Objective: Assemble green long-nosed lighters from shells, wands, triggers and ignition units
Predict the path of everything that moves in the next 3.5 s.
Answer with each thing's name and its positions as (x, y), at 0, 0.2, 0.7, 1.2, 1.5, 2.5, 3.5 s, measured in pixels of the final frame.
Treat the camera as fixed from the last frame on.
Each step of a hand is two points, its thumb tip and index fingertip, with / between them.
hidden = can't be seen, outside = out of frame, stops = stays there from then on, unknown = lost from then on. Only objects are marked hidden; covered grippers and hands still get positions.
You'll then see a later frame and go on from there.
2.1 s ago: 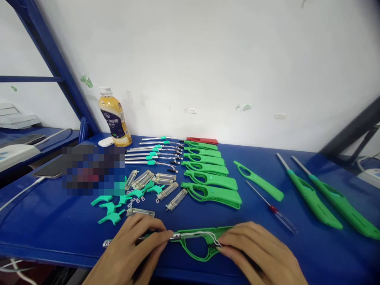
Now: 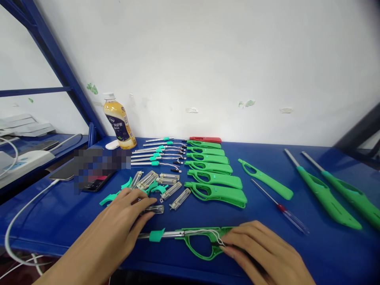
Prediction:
metal wand with teal collar and wires: (159, 235) (159, 235) (159, 235) (137, 236) (140, 235) (148, 226) (149, 222)
teal plastic trigger: (158, 189) (159, 188) (159, 188) (184, 216) (208, 242) (209, 241) (209, 239)
left hand: (154, 206)/(158, 203) (152, 193)/(157, 191) (151, 184)/(150, 190) unknown
right hand: (229, 248)/(220, 242) (228, 248)/(221, 242) (227, 247)/(219, 243) (228, 248)/(222, 246) (226, 243)/(221, 243) (234, 243)/(224, 249) (231, 246)/(222, 246)

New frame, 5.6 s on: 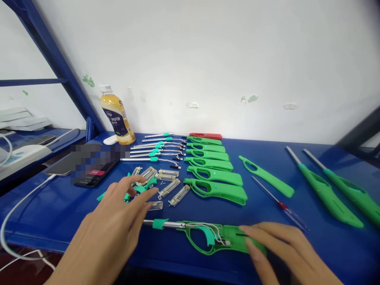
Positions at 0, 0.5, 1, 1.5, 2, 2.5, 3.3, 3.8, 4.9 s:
clear lighter fuel tank: (169, 188) (169, 188) (173, 184) (182, 187) (196, 192) (217, 199) (222, 191) (221, 191) (222, 200)
small metal valve lever: hidden hidden hidden hidden hidden hidden (159, 197) hidden (214, 191)
left hand: (148, 201)/(157, 191) (170, 201)/(168, 199) (168, 197)/(168, 203) (154, 187)/(152, 200) (168, 191)/(167, 197) (173, 181)/(175, 177) (153, 189)/(158, 198) (154, 190)/(155, 197) (205, 187)/(217, 196)

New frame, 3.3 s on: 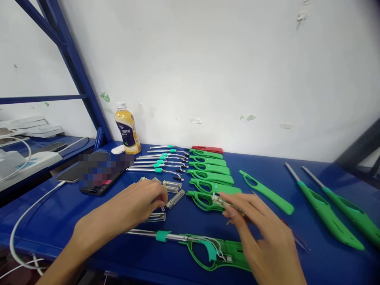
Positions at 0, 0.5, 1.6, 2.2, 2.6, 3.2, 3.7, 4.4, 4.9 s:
green lighter shell half (base): (227, 253) (227, 253) (227, 253) (227, 253) (227, 253) (227, 253) (229, 255) (226, 254) (238, 246)
metal wand with teal collar and wires: (163, 236) (163, 236) (163, 236) (163, 236) (163, 236) (163, 236) (145, 232) (143, 234) (161, 234)
teal plastic trigger: (210, 250) (210, 250) (210, 250) (210, 250) (210, 250) (210, 250) (212, 249) (213, 253) (218, 247)
clear lighter fuel tank: (224, 204) (223, 204) (224, 212) (222, 212) (221, 220) (245, 213) (241, 248) (237, 245) (248, 225)
small metal valve lever: (163, 208) hidden (217, 203) (216, 203) (216, 210) (235, 207) (230, 249) (228, 247) (235, 225)
left hand: (158, 199)/(161, 209) (158, 201)/(159, 208) (209, 199)/(220, 208) (209, 195)/(218, 208) (200, 201)/(213, 216) (206, 199)/(223, 207) (205, 243)/(215, 238) (203, 232)/(209, 244) (213, 227)/(226, 232)
right hand: (230, 207)/(218, 197) (228, 208)/(216, 200) (223, 212)/(209, 204) (220, 215)/(208, 207) (212, 228)/(209, 224) (234, 216)/(231, 215) (231, 242)/(218, 246) (238, 241)/(219, 237) (241, 231)/(237, 224)

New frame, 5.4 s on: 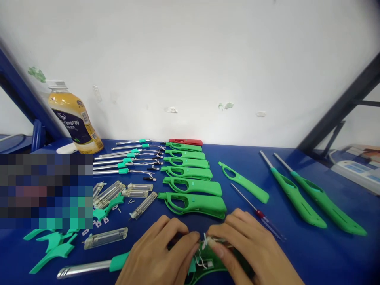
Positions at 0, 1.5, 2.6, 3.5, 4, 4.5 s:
metal wand with teal collar and wires: (118, 263) (116, 263) (118, 263) (122, 259) (123, 257) (124, 256)
clear lighter fuel tank: (220, 241) (219, 241) (220, 244) (223, 244) (219, 251) (218, 253)
small metal valve lever: (205, 241) (203, 242) (203, 244) (207, 244) (208, 252) (209, 253)
right hand: (214, 238)/(205, 240) (210, 239)/(205, 234) (215, 243)/(205, 239) (220, 244)/(212, 239) (222, 251)/(211, 241) (225, 249)/(211, 245)

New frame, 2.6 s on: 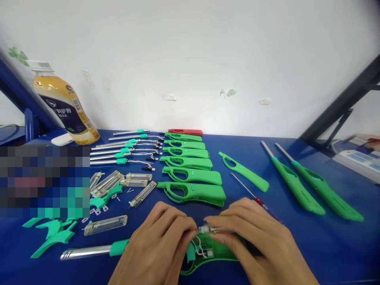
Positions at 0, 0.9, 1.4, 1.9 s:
metal wand with teal collar and wires: (118, 249) (122, 245) (124, 243) (125, 242)
clear lighter fuel tank: (218, 230) (222, 230) (218, 237) (217, 238)
small metal valve lever: (201, 230) (205, 231) (207, 238) (208, 238)
right hand: (213, 229)/(203, 226) (218, 231)/(211, 225) (221, 237)/(209, 228) (224, 235)/(209, 231)

